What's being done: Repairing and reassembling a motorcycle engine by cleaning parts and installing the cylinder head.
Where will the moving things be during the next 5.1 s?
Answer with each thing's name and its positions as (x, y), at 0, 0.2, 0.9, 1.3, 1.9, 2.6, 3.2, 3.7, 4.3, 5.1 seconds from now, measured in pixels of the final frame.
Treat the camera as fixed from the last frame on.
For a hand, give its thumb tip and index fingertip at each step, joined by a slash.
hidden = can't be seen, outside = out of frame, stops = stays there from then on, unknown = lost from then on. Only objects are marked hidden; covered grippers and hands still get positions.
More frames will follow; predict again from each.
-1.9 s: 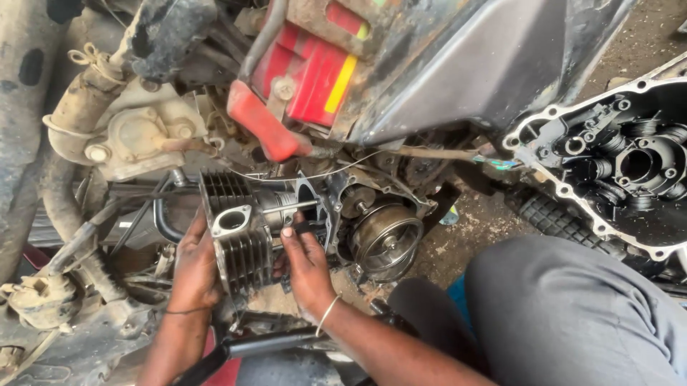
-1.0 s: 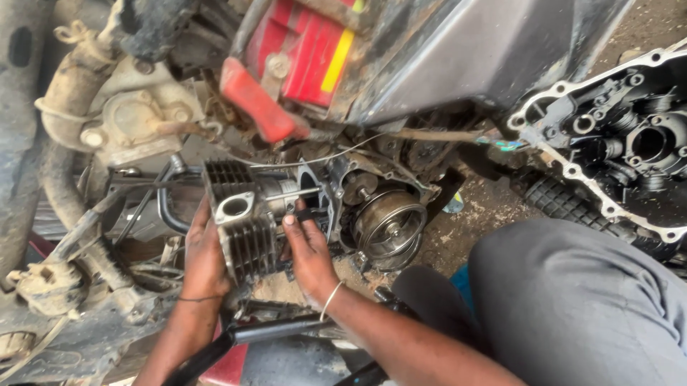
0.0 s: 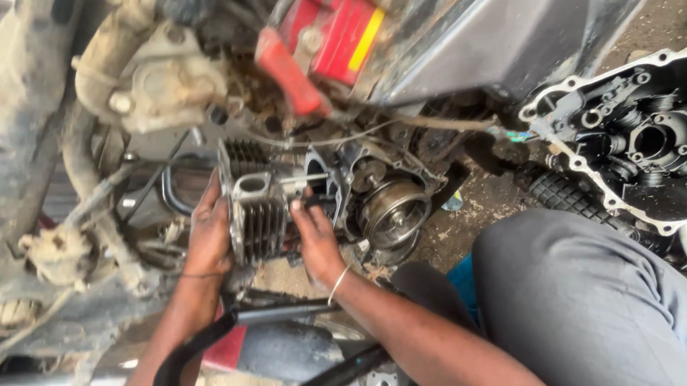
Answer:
left hand: (231, 194)/(227, 168) (228, 193)/(225, 173) (228, 197)/(225, 171) (230, 199)/(222, 171) (231, 203)/(218, 173) (221, 198)/(212, 166) (220, 192)/(214, 166) (229, 196)/(224, 171) (239, 194)/(261, 191) (244, 195)/(265, 194)
right hand: (294, 203)/(296, 193) (291, 205)/(303, 185) (293, 211)/(306, 186) (291, 206)/(306, 183) (282, 206)/(300, 170) (291, 202)/(306, 177) (286, 200)/(303, 167) (297, 196)/(315, 167) (266, 246)/(311, 177) (273, 240)/(312, 180)

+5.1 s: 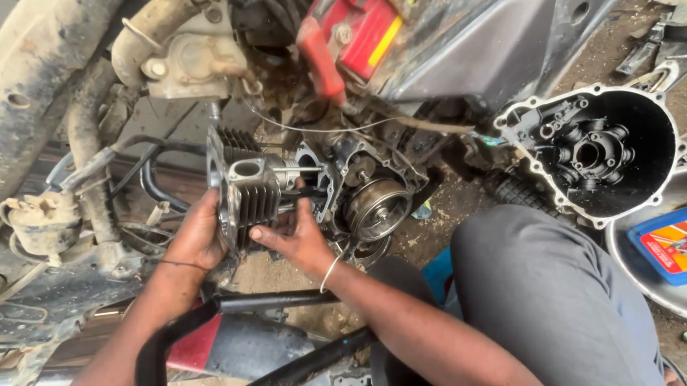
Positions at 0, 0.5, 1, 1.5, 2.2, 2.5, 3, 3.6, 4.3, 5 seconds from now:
left hand: (226, 186)/(247, 187) (231, 185)/(249, 188) (226, 185)/(246, 185) (223, 185)/(243, 186) (208, 189)/(232, 192) (206, 187)/(229, 189) (206, 184)/(229, 183) (218, 172)/(208, 153) (228, 176)/(220, 149) (235, 177)/(235, 147)
right hand: (255, 232)/(297, 176) (256, 231)/(298, 176) (255, 231)/(298, 176) (252, 231)/(289, 175) (246, 235)/(285, 177) (247, 231)/(290, 178) (249, 229)/(292, 176) (276, 205)/(295, 171) stops

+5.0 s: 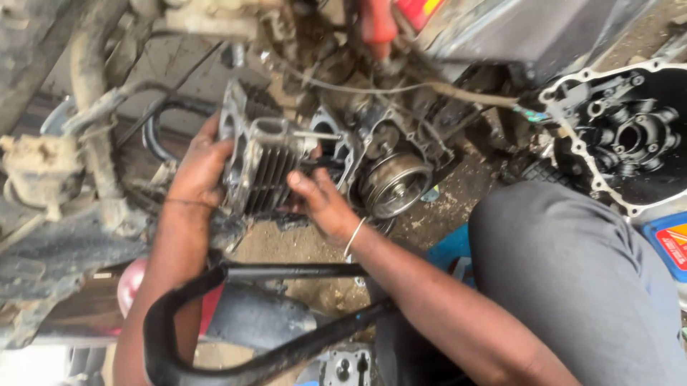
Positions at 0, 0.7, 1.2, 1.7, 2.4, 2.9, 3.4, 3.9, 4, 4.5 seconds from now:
finned metal engine cylinder block: (261, 151) (260, 151) (261, 151) (252, 152) (256, 165) (260, 159) (263, 155) (260, 146) (262, 143) (251, 156)
left hand: (244, 142)/(244, 108) (243, 141)/(246, 115) (243, 141)/(246, 114) (231, 138)/(235, 118) (235, 143)/(242, 128) (233, 142)/(244, 125) (238, 136)/(245, 120) (226, 128)/(227, 115) (224, 130)/(237, 124) (209, 131)/(244, 122)
right hand: (292, 176)/(309, 139) (288, 176)/(311, 139) (289, 174)/(317, 138) (282, 174)/(312, 139) (286, 181)/(315, 148) (287, 178)/(310, 141) (289, 173)/(316, 138) (282, 184)/(299, 178) (295, 162)/(302, 148) (242, 126)/(256, 93)

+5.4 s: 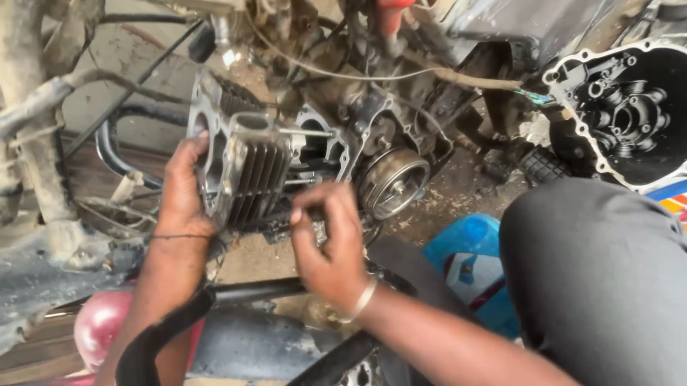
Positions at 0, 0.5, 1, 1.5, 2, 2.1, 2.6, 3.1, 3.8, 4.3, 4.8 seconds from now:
finned metal engine cylinder block: (240, 153) (247, 167) (245, 164) (251, 162) (247, 163) (247, 159) (243, 150) (240, 152) (254, 152) (259, 149) (250, 147)
left hand: (205, 137)/(221, 132) (211, 149)/(223, 148) (211, 148)/(225, 148) (223, 155)/(237, 152) (219, 152)/(236, 148) (220, 146)/(238, 143) (213, 142)/(245, 144) (208, 147)/(235, 146) (227, 140)/(241, 142) (231, 135)/(245, 136) (226, 136)/(245, 137)
right hand: (299, 192)/(299, 182) (316, 206)/(311, 173) (314, 191)/(324, 177) (314, 159)/(314, 149) (315, 146)/(314, 147) (314, 145)/(314, 149) (322, 147)/(319, 136) (313, 153)/(314, 150) (313, 144)/(313, 141) stops

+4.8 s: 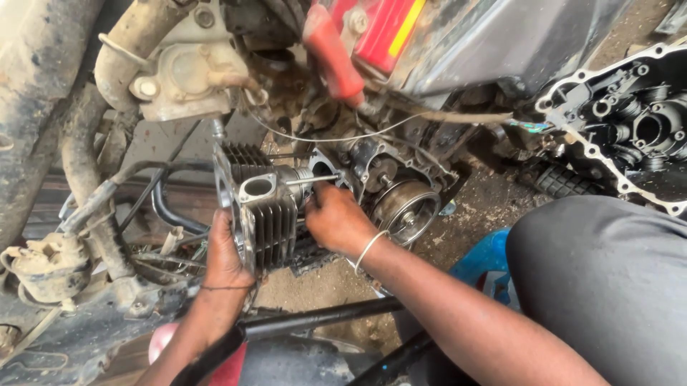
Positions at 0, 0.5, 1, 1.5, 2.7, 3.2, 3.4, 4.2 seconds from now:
left hand: (235, 202)/(252, 198) (237, 199)/(254, 196) (232, 209)/(245, 200) (232, 199)/(246, 196) (228, 200)/(250, 193) (229, 190)/(255, 186) (232, 193)/(253, 187) (234, 191)/(259, 184)
right hand: (308, 199)/(313, 193) (309, 197)/(314, 195) (310, 196)/(315, 192) (309, 195)/(312, 187) (305, 193)/(305, 184) (307, 198)/(308, 182) (306, 198)/(306, 182) (311, 192)/(310, 176)

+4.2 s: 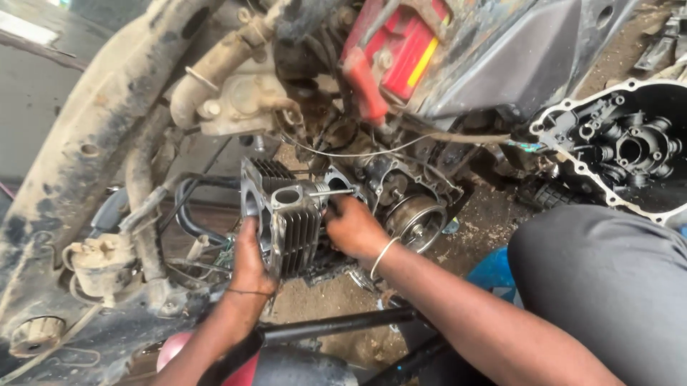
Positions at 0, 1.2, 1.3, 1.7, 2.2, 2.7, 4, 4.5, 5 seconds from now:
left hand: (257, 209)/(279, 204) (254, 205)/(274, 203) (251, 207)/(271, 203) (250, 207)/(273, 204) (253, 202)/(277, 199) (254, 203)/(277, 201) (248, 207)/(265, 202) stops

